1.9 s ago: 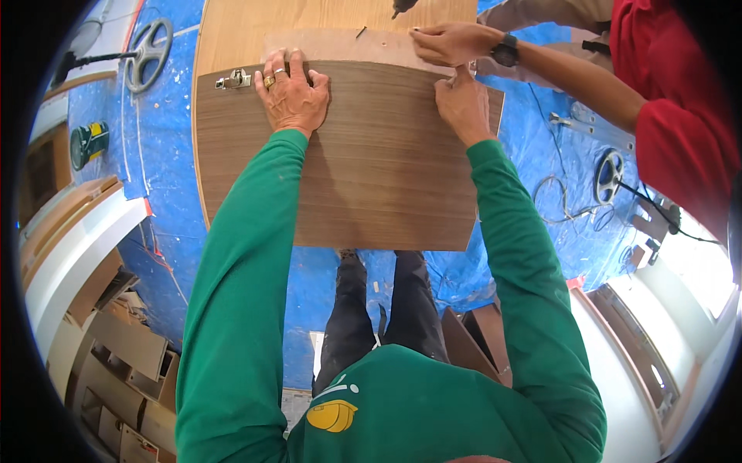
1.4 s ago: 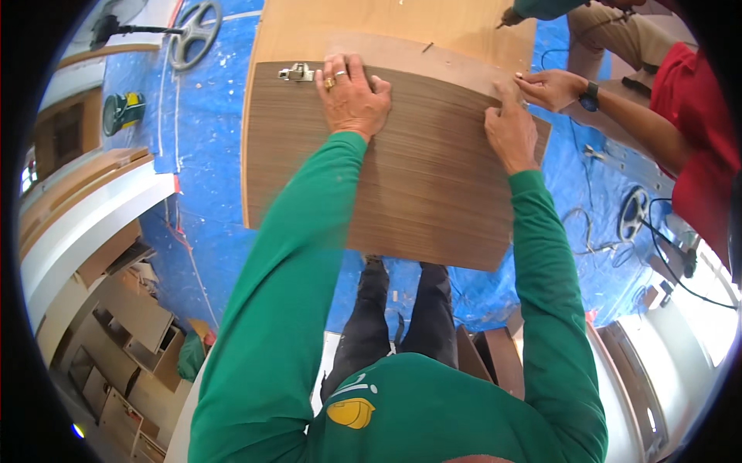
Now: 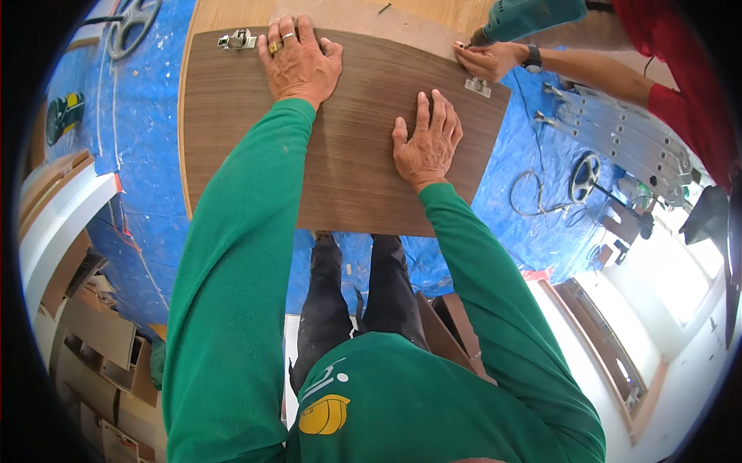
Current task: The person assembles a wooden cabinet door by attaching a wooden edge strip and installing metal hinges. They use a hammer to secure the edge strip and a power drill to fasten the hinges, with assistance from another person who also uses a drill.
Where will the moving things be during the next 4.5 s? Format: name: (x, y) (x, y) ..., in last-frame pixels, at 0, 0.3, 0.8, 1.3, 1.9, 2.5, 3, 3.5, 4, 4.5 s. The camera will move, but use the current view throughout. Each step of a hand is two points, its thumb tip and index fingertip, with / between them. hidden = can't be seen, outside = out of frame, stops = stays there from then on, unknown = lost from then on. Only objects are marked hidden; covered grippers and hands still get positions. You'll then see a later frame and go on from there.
teal power drill: (531, 14) (531, 14) (531, 14) (531, 14) (531, 14) (531, 14) (531, 14) (531, 14) (530, 30) (518, 23)

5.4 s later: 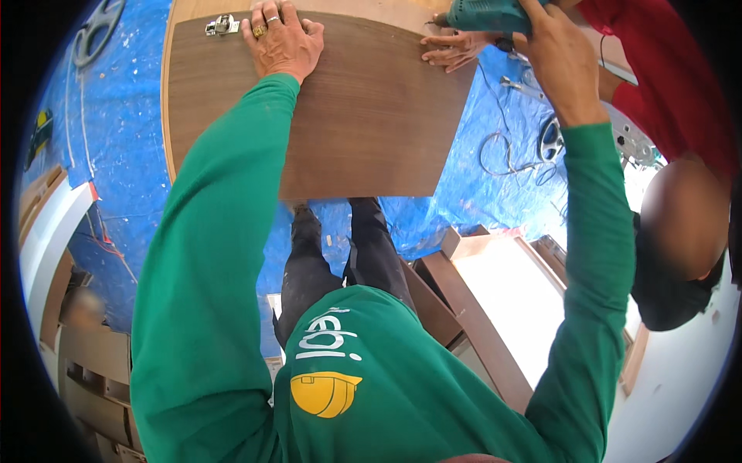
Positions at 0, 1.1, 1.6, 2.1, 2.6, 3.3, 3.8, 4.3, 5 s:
right hand: (526, 40)/outside (519, 36)/outside (525, 39)/(509, 7) (535, 46)/(487, 3) (536, 43)/(488, 3) (421, 126)/(432, 132) (449, 130)/(453, 141) stops

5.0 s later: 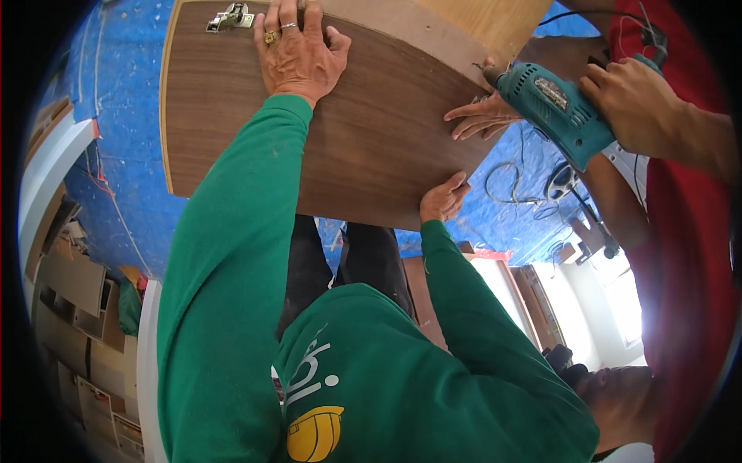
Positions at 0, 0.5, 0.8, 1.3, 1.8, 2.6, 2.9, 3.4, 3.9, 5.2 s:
teal power drill: (554, 110) (554, 110) (554, 110) (554, 110) (554, 110) (539, 98) (544, 97) (547, 96) (550, 102) (549, 92)
right hand: (463, 172)/(465, 180) (463, 172)/(465, 181) (463, 173)/(464, 183) (459, 175)/(467, 180) (583, 173)/(594, 134) (561, 124)/(550, 70) (568, 126)/(559, 70) (567, 126)/(561, 67) (575, 134)/(568, 78) (478, 200)/(497, 145)

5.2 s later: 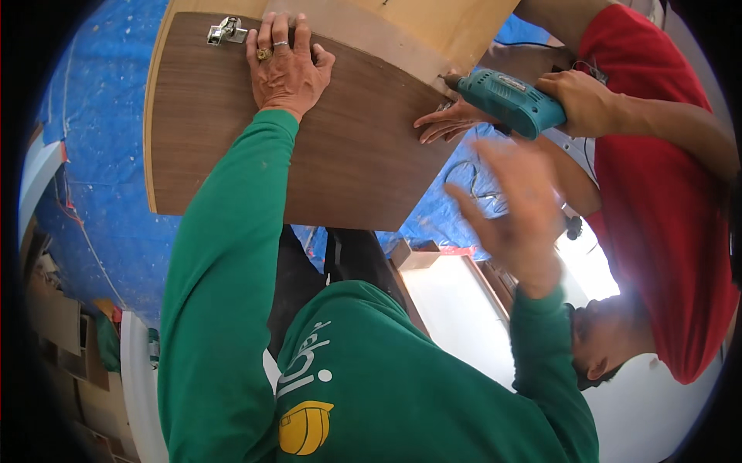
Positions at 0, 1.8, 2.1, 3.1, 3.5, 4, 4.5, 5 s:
teal power drill: (510, 101) (496, 99) (497, 98) (490, 93) (487, 96) (476, 98) (482, 91) (488, 103)
small dark screw: (385, 2) (385, 2) (385, 2) (385, 2) (385, 2) (385, 2) (385, 2) (380, 18)
left hand: (315, 43)/(304, 14) (315, 44)/(299, 13) (315, 45)/(298, 13) (317, 42)/(304, 15) (320, 44)/(306, 17) (314, 40)/(301, 13) (351, 24)/(334, 2) outside/(378, 1)
right hand: (457, 190)/(472, 144) (514, 120)/(504, 84) (515, 119)/(503, 84) (511, 115)/(498, 83) (510, 116)/(497, 84) (504, 116)/(494, 86) (488, 109)/(494, 91) (493, 119)/(493, 101)

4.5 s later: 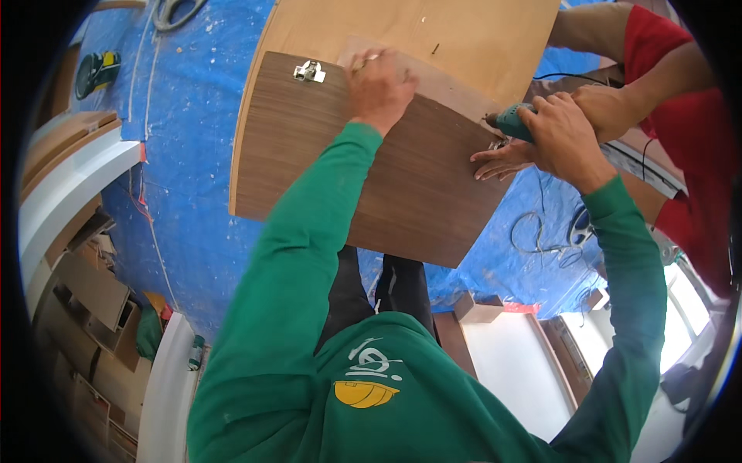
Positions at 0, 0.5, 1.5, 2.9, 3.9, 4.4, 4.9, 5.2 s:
teal power drill: (517, 122) (522, 132) (498, 137) (467, 92) (450, 82) stops
small dark screw: (435, 49) (432, 64) (425, 99) hidden (393, 70) stops
left hand: (409, 73)/(393, 54) (440, 48)/(430, 53) (414, 95)/(424, 94) (403, 67)/(420, 63) (380, 95)/(371, 67) (387, 97)/(377, 67) stops
right hand: (528, 141)/(531, 122) (533, 149)/(531, 132) (514, 161)/(513, 116) (479, 122)/(481, 75) (460, 108)/(461, 66) stops

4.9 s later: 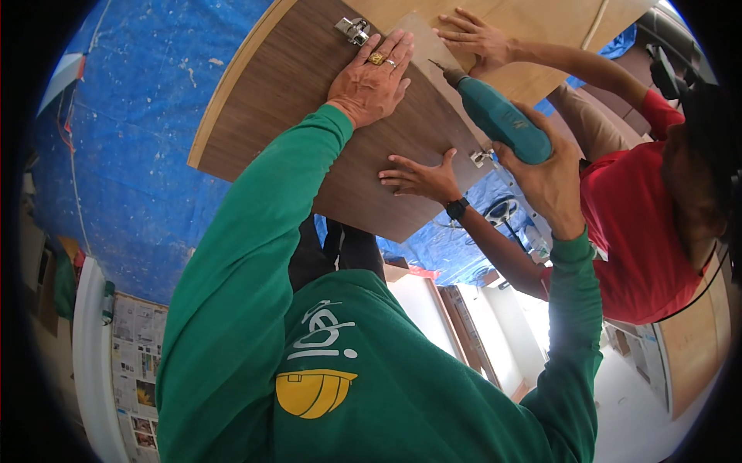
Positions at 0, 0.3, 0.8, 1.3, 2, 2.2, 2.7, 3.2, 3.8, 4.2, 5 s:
teal power drill: (502, 118) (503, 118) (499, 116) (499, 116) (498, 116) (497, 116) (492, 112) (488, 107) (482, 103) (479, 107) (546, 122)
right hand: (500, 147)/(513, 108) (502, 147)/(516, 106) (500, 147)/(512, 103) (501, 149)/(511, 102) (501, 147)/(511, 100) (500, 146)/(509, 98) (499, 142)/(505, 93) (494, 138)/(498, 87) (492, 137)/(493, 86) (491, 139)/(487, 86) (534, 137)/(558, 117)

